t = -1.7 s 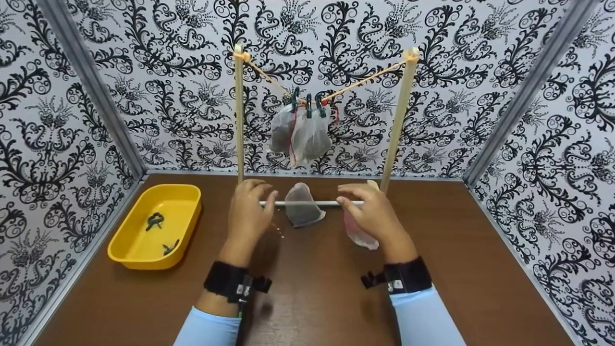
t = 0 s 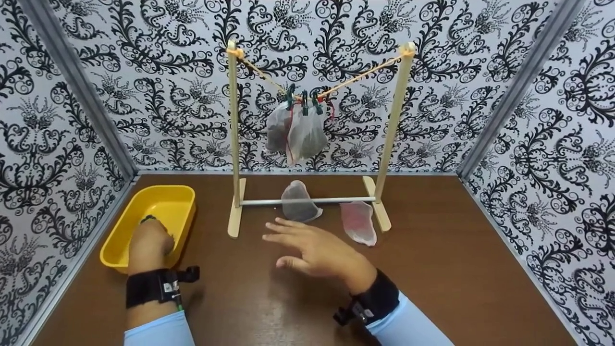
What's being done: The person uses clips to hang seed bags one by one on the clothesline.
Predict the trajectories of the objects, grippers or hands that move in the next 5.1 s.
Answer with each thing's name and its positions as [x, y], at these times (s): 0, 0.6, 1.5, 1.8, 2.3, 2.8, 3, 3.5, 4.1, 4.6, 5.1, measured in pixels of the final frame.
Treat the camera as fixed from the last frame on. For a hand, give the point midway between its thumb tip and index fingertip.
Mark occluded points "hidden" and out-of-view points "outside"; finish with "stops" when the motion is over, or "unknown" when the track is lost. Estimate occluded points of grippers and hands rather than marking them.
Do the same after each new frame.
dark green clip: hidden [175, 191] [316, 203] [317, 204] [323, 199] [336, 190] [335, 191] [332, 194] [335, 194] [336, 193] [336, 183]
grey mesh seed bag: [299, 203] [299, 203] [299, 203] [299, 203] [299, 203] [299, 203] [299, 203] [311, 207] [301, 200] [264, 167] [266, 121]
left hand: [166, 242] [179, 195] [309, 205] [314, 208] [311, 207] [288, 198] [287, 193] [290, 193] [291, 185] [254, 151] [257, 107]
right hand: [272, 253] [294, 231] [315, 210] [316, 212] [331, 198] [344, 191] [344, 192] [342, 194] [344, 192] [345, 192] [346, 183]

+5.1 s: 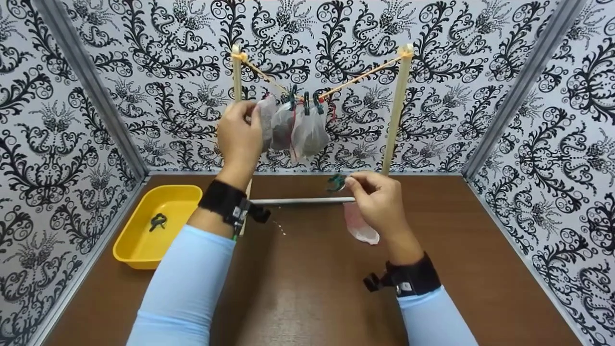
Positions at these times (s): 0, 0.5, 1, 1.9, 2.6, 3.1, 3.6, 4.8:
dark green clip: [336, 182] [313, 83] [283, 85] [286, 94] stops
left hand: [260, 109] [272, 96] [274, 93] [278, 129] [280, 185] [262, 187] [218, 191] unknown
right hand: [347, 182] [325, 83] [287, 78] [309, 97] [352, 181] [329, 203] [298, 227] [280, 256]

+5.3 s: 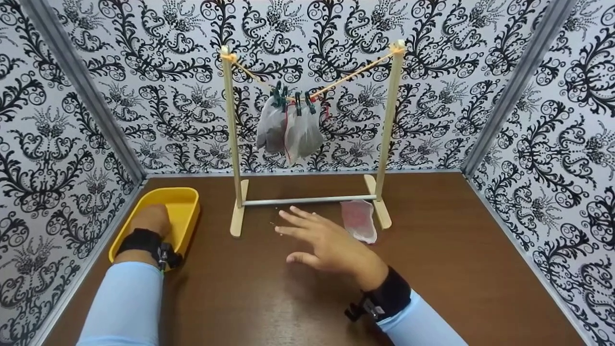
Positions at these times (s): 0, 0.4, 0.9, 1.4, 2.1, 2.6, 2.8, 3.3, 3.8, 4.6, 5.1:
dark green clip: hidden hidden [216, 175] [329, 188] [351, 183] [352, 187] [351, 188] [351, 189] [346, 191] [326, 181] [271, 68]
pink mesh seed bag: [358, 220] [358, 220] [358, 220] [358, 220] [359, 219] [353, 232] [346, 229] [327, 215] [266, 178] [240, 117] [247, 106]
right hand: [283, 246] [294, 232] [324, 205] [338, 195] [361, 185] [362, 185] [362, 186] [362, 186] [355, 190] [339, 176] [290, 66]

